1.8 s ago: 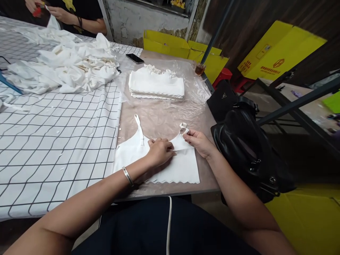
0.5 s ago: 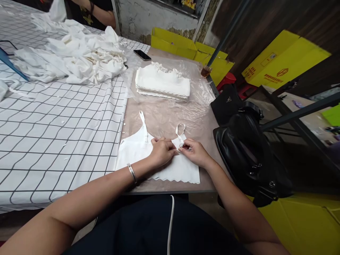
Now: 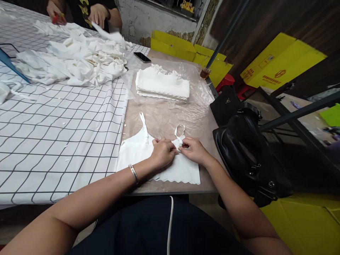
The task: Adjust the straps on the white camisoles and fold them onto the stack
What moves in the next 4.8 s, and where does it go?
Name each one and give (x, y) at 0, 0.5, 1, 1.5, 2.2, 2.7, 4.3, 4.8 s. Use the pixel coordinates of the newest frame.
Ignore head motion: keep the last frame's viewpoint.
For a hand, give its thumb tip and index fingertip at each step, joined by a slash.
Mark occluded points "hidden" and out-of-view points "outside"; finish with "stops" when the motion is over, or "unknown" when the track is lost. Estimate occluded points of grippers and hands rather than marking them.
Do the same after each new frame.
white camisole: (158, 163) (157, 161) (158, 161) (158, 160) (158, 162) (158, 164) (167, 165) (182, 36)
left hand: (176, 152)/(175, 153) (179, 186)/(186, 173) (180, 189)/(187, 173) (179, 189)/(187, 174) (180, 190)/(186, 175) (178, 193)/(187, 177) (125, 152)/(115, 157) (134, 16)/(137, 4)
right hand: (179, 149)/(182, 150) (182, 120)/(185, 117) (180, 121)/(182, 117) (182, 120)/(186, 116) (185, 120)/(182, 118) (185, 117)/(184, 116) (205, 162)/(210, 164) (217, 45)/(226, 44)

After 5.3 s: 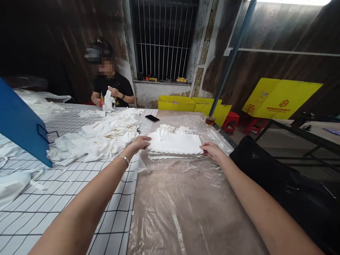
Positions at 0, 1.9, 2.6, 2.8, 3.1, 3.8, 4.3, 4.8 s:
white camisole: hidden (115, 243) (138, 217) (148, 235) (158, 242) outside outside outside

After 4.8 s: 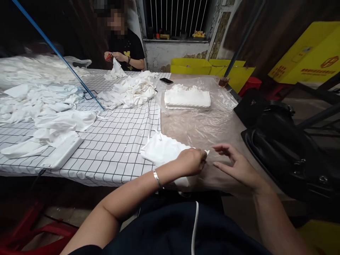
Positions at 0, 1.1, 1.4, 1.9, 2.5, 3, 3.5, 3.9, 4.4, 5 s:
white camisole: (167, 153) (221, 51) (196, 150) (198, 162) (194, 163) (196, 157) (197, 163) (192, 164) (192, 166) (193, 166)
left hand: (203, 162)/(203, 162) (178, 40)/(175, 34) (162, 152)/(166, 156) (163, 169)/(173, 169) (192, 189)/(197, 169) (174, 137)/(189, 146) (187, 135)/(192, 133) (178, 137)/(177, 139) (183, 154)/(179, 152) (183, 156)/(179, 151)
right hand: (213, 163)/(213, 148) (272, 56)/(280, 50) (233, 165)/(225, 164) (224, 161)/(220, 159) (177, 118)/(178, 118) (181, 120)/(178, 121) (185, 163)/(182, 164) (188, 144)/(190, 145) (190, 141)/(192, 141) (189, 147)/(192, 145)

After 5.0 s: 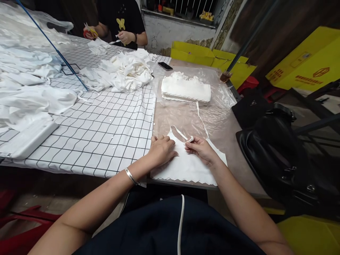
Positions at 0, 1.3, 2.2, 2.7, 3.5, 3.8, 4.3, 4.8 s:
left hand: (176, 153)/(172, 147) (177, 165)/(181, 153) (217, 195)/(223, 177) (209, 183)/(218, 179) (202, 159)/(198, 156) (209, 151)/(208, 153) (214, 150)/(212, 151) (212, 149)/(211, 151)
right hand: (184, 145)/(187, 143) (176, 133)/(178, 130) (201, 124)/(207, 122) (195, 102)/(199, 103) (223, 148)/(223, 146) (223, 149)/(224, 147) (221, 146)/(227, 146) (220, 147)/(225, 147)

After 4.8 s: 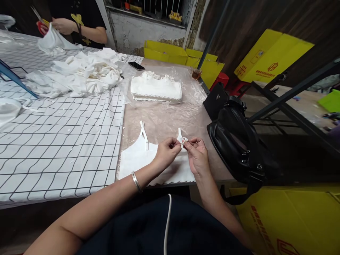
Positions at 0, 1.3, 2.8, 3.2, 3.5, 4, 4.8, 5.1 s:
white camisole: (158, 164) (159, 165) (160, 166) (159, 166) (160, 165) (163, 166) (157, 68) (158, 57)
left hand: (180, 145)/(180, 147) (180, 147)/(179, 144) (178, 154)/(176, 155) (176, 154)/(173, 157) (173, 160)/(175, 152) (133, 168)/(127, 163) (113, 53)/(112, 44) (132, 54)/(131, 49)
right hand: (185, 142)/(192, 142) (185, 144)/(192, 140) (178, 150)/(186, 145) (173, 149)/(182, 143) (178, 131)/(185, 126) (189, 141)/(197, 143) (193, 62)/(199, 63) (180, 65)/(185, 64)

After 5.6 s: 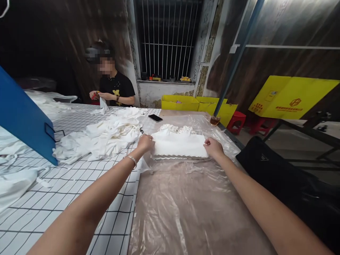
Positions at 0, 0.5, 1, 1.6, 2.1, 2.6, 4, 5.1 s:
white camisole: (180, 145) (173, 142) (178, 145) stops
white camisole: hidden hidden (109, 137) (116, 219) outside outside (209, 221) outside
left hand: (156, 142)/(156, 138) (163, 136)/(162, 132) (115, 133)/(113, 130) outside (98, 250)/(127, 223) (167, 254)/(159, 242) (135, 186)/(120, 197) outside/(137, 250)
right hand: (201, 145)/(202, 143) (186, 139)/(188, 134) (207, 170)/(211, 152) outside/(190, 251) outside outside/(185, 232) (265, 200)/(288, 198) outside

